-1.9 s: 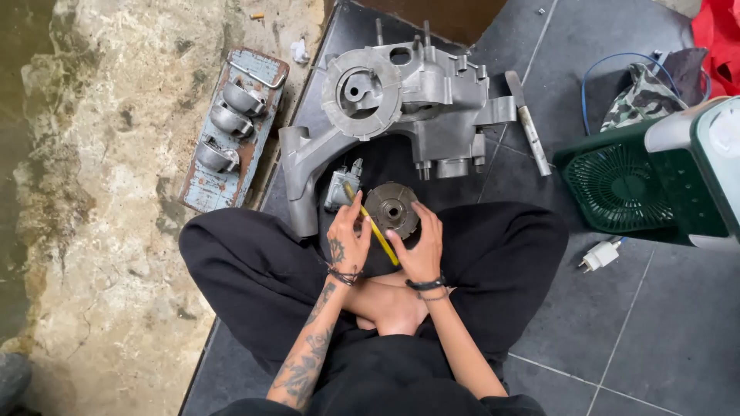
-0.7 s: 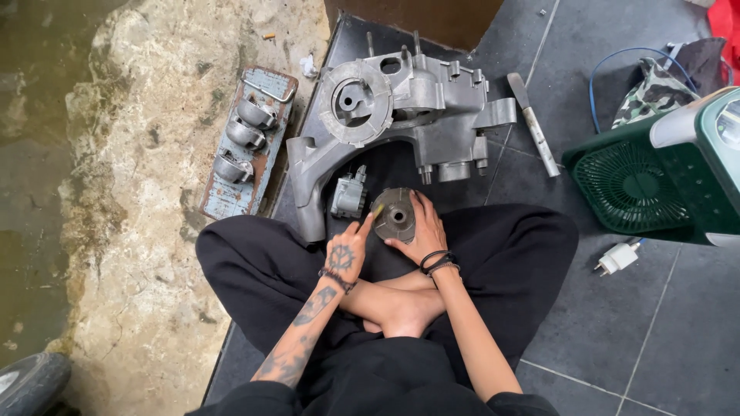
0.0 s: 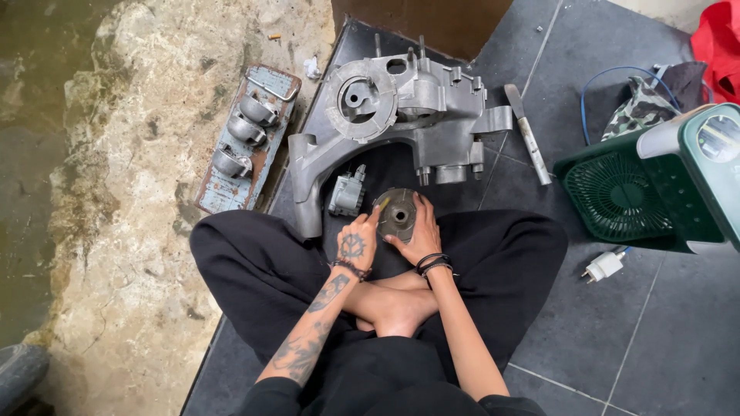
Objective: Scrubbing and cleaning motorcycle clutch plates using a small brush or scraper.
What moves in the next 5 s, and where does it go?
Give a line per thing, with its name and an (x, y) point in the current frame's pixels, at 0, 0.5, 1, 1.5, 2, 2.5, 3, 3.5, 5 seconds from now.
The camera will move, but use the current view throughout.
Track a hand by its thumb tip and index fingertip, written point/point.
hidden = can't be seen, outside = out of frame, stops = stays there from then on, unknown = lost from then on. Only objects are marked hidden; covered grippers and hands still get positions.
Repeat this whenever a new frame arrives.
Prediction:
small yellow-handled wire brush: (373, 216) (367, 222) (412, 218) (457, 188) (431, 216) (428, 212) (432, 208) (436, 207) (426, 210)
left hand: (370, 226)/(376, 208) (366, 233)/(358, 210) (396, 234)/(392, 204) (361, 208)/(363, 196) (387, 225)/(356, 200) (385, 226)/(358, 188) (357, 241)/(362, 212) (396, 238)/(405, 243) (386, 230)/(375, 193)
right hand: (386, 238)/(413, 193) (384, 238)/(414, 192) (401, 234)/(399, 231) (454, 188)/(457, 186) (429, 217)/(429, 210) (425, 216)/(428, 208) (436, 214)/(435, 201) (438, 209)/(435, 196) (415, 205)/(416, 204)

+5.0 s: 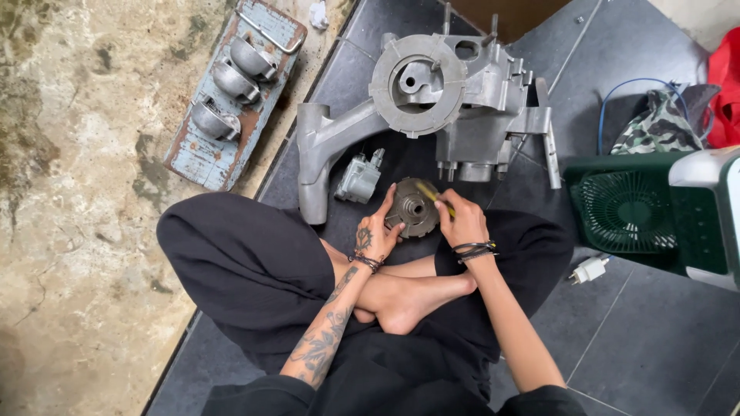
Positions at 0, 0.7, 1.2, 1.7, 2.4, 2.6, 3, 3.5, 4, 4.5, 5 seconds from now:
small yellow-handled wire brush: (450, 210) (442, 215) (444, 204) (443, 214) (440, 211) (443, 211) (464, 212) (467, 206) (462, 216) (463, 223) (465, 227)
right hand: (439, 204)/(439, 202) (437, 210)/(439, 210) (438, 198)/(440, 199) (438, 208)/(439, 209) (434, 209)/(436, 207) (436, 203)/(437, 200) (443, 207)/(448, 205) (442, 198)/(451, 199) (441, 203)/(449, 206) (440, 211)/(448, 213) (443, 216)/(452, 219)

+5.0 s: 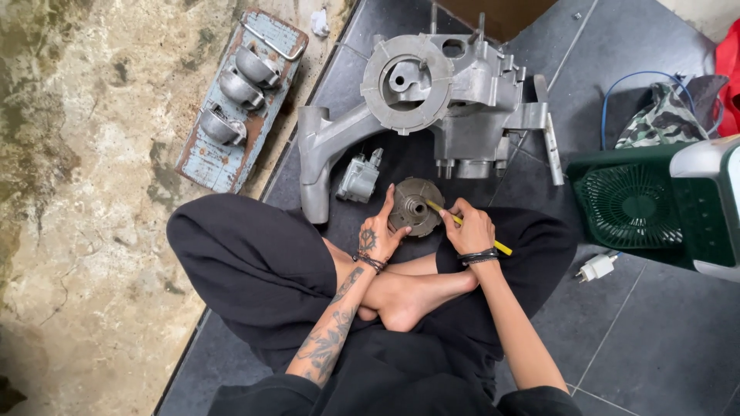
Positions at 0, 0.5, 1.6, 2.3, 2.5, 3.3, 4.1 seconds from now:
small yellow-handled wire brush: (467, 226) (460, 211) (467, 216) (463, 217) (464, 217) (466, 218) (455, 213)
left hand: (407, 228)/(390, 185) (409, 229)/(391, 186) (404, 220)/(386, 199) (406, 222)/(397, 226) stops
right hand: (445, 215)/(454, 219) (440, 195)/(448, 201) (446, 199)/(455, 203) (443, 202)/(451, 205) (443, 202)/(452, 206) (447, 202)/(455, 206) (434, 198)/(443, 201)

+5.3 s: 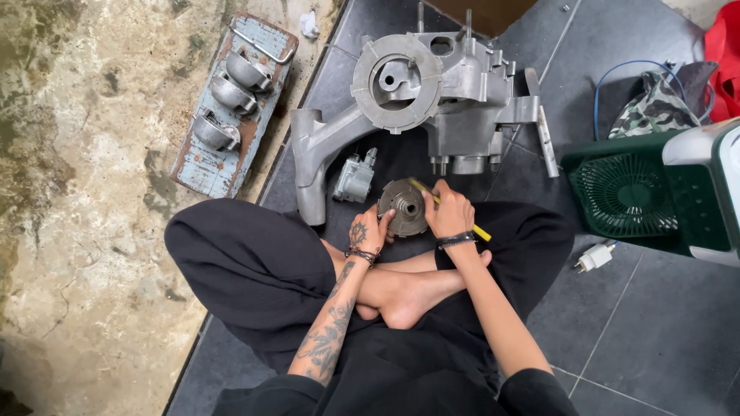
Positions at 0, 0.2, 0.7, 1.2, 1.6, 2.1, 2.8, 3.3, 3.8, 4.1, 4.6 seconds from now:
small yellow-handled wire brush: (451, 209) (460, 227) (472, 220) (457, 213) (458, 209) (463, 222) (455, 211) (459, 217) (470, 230) (466, 220) (456, 217)
left hand: (396, 209)/(387, 222) (392, 209)/(385, 221) (387, 211)/(374, 211) (413, 231)/(397, 181) (416, 231)/(399, 180) (416, 232)/(400, 180) (420, 232)/(400, 181) stops
right hand: (427, 194)/(438, 198) (437, 213)/(447, 216) (448, 208)/(457, 207) (434, 198)/(434, 195) (432, 193)/(433, 193) (436, 206)/(437, 204) (432, 194)/(433, 194) (437, 201)/(435, 199) (448, 215)/(446, 213) (442, 204)/(441, 202) (433, 200)/(432, 197)

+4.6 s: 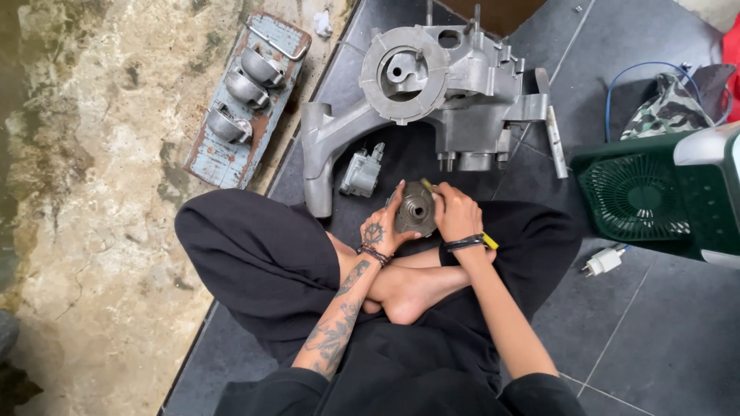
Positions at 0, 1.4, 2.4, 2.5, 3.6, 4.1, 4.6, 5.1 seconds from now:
small yellow-handled wire brush: (459, 214) (470, 216) (478, 211) (479, 220) (481, 205) (482, 189) (481, 191) (474, 195)
left hand: (419, 232)/(403, 183) (412, 215)/(398, 177) stops
right hand: (436, 196)/(436, 194) (444, 206)/(447, 206) (450, 204)/(453, 204) (452, 215)/(455, 213) (453, 211)/(454, 211) (449, 205)/(451, 203) (453, 205)/(454, 203) (444, 207)/(447, 207)

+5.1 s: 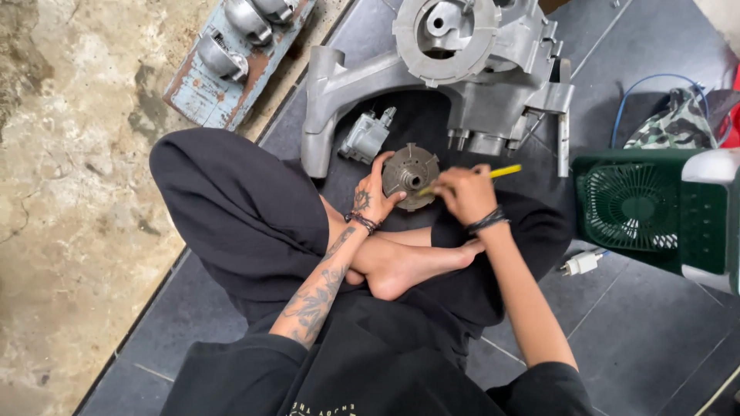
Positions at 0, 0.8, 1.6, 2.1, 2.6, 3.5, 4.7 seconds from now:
small yellow-handled wire brush: (468, 181) (468, 204) (459, 201) (462, 198) stops
right hand: (437, 190)/(440, 190) (444, 188)/(447, 183) (435, 185)/(437, 183) (441, 178)/(444, 180) (460, 187)/(454, 165) (479, 202)/(471, 214) (451, 187)/(451, 184)

